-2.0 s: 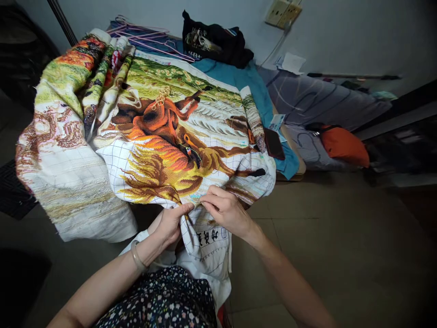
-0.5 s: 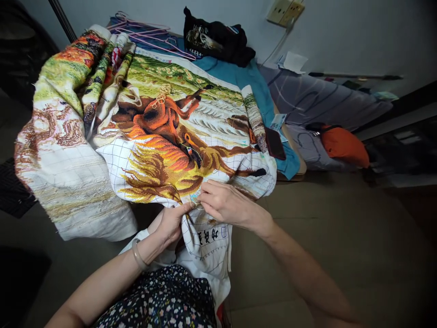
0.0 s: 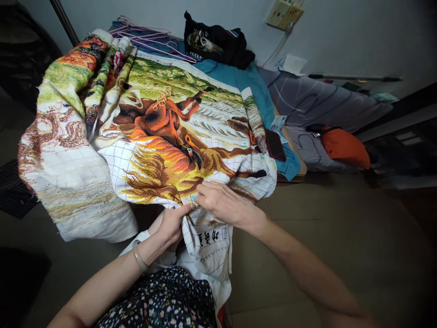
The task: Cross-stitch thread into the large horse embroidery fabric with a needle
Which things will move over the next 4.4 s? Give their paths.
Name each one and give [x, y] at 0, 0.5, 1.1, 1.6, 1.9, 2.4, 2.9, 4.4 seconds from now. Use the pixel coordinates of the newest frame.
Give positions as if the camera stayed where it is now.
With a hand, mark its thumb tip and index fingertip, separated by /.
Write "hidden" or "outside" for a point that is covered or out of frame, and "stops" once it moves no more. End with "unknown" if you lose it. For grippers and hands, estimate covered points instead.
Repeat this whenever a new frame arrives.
needle with pale yellow thread: [195, 200] [195, 199] [196, 200] [194, 200] [194, 200] [195, 202] [192, 228] [241, 194]
left hand: [197, 204]/[192, 190] [197, 205]/[191, 189] [197, 204]/[192, 191] [196, 204]/[192, 190] [196, 205]/[192, 192] [194, 205]/[190, 199] [191, 203]/[190, 200] [193, 205]/[191, 195]
right hand: [202, 200]/[203, 204] [202, 193]/[199, 202] [203, 194]/[203, 201] [201, 193]/[199, 203] [200, 193]/[196, 203] [197, 198]/[195, 202] [193, 245]/[194, 247] [247, 193]/[243, 182]

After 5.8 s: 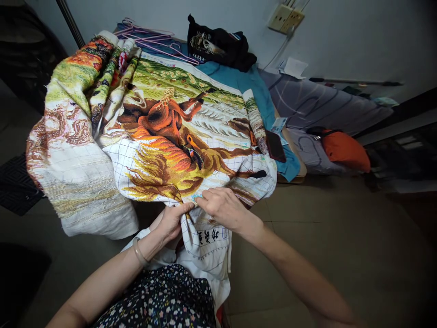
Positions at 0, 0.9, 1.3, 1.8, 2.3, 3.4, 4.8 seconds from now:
needle with pale yellow thread: [195, 201] [195, 199] [196, 200] [195, 225] [197, 203] [196, 202] [191, 216]
right hand: [204, 204]/[202, 205] [200, 195]/[203, 200] [199, 200]/[202, 204] [191, 257]/[190, 260] [206, 211]/[199, 212] [204, 197]/[203, 201] [194, 235]/[195, 238]

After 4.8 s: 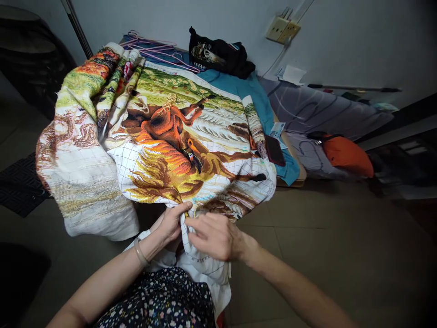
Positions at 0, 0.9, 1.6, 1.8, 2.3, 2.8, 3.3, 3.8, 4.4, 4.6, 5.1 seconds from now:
needle with pale yellow thread: [190, 217] [196, 204] [195, 203] [196, 201] [195, 201] [190, 204] [192, 233] [196, 204] stops
right hand: [194, 235]/[194, 238] [202, 206]/[196, 206] [203, 202]/[203, 204] [201, 196]/[202, 199] [198, 197]/[202, 201] [192, 218]/[191, 221] [192, 253]/[193, 254] [201, 205]/[195, 205] [203, 204]/[202, 206] [202, 198]/[201, 200] [197, 199]/[199, 204]

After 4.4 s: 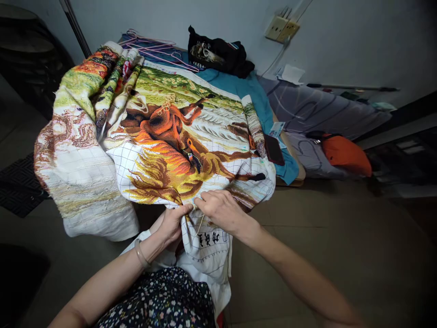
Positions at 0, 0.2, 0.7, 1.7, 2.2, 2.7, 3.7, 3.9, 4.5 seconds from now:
needle with pale yellow thread: [195, 204] [196, 203] [195, 202] [196, 205] [196, 204] [196, 202] [186, 209] [192, 260] [196, 204]
right hand: [203, 204]/[201, 206] [201, 198]/[201, 200] [197, 200]/[199, 204] [201, 209]/[196, 210] [201, 206]/[196, 207] [200, 198]/[199, 200] [189, 223]/[189, 226] [186, 311]/[187, 311] [201, 206]/[195, 206]

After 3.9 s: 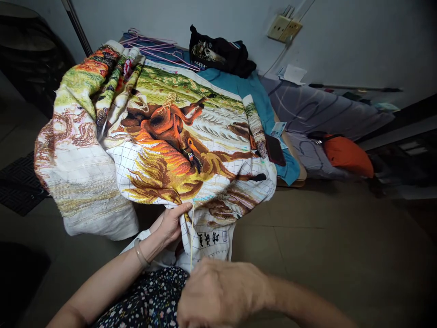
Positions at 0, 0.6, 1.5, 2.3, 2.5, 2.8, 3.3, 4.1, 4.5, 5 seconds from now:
needle with pale yellow thread: [192, 261] [196, 204] [195, 202] [187, 205] [187, 240] [187, 261] [195, 205] [195, 201] stops
left hand: [192, 205]/[191, 198] [193, 204]/[191, 194] [193, 205]/[190, 195] [188, 208]/[186, 207] [191, 205]/[190, 200] [192, 204]/[190, 196] [192, 203]/[190, 192] [193, 205]/[190, 192] [193, 204]/[191, 193] [192, 205]/[190, 197]
right hand: [185, 312]/[186, 311] [201, 206]/[195, 206] [198, 196]/[200, 199] [192, 209]/[193, 213] [182, 269]/[186, 271] [186, 274]/[187, 275] [200, 207]/[194, 206] [198, 195]/[200, 200] stops

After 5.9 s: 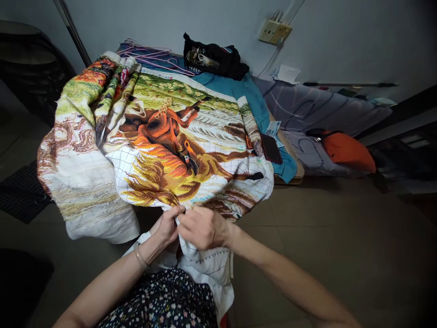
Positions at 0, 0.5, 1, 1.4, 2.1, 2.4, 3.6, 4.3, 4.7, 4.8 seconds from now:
needle with pale yellow thread: [179, 219] [173, 262] [193, 204] [193, 205] [193, 200] [194, 201] [192, 201] stops
left hand: [184, 206]/[182, 210] [189, 204]/[188, 198] [190, 206]/[189, 197] [191, 206]/[189, 196] [192, 205]/[189, 192] stops
right hand: [179, 233]/[182, 230] [160, 306]/[162, 302] [200, 205]/[193, 205] [199, 207]/[197, 209] [198, 195]/[199, 201] [199, 197]/[202, 203] [196, 195]/[199, 201] [191, 197]/[197, 200] stops

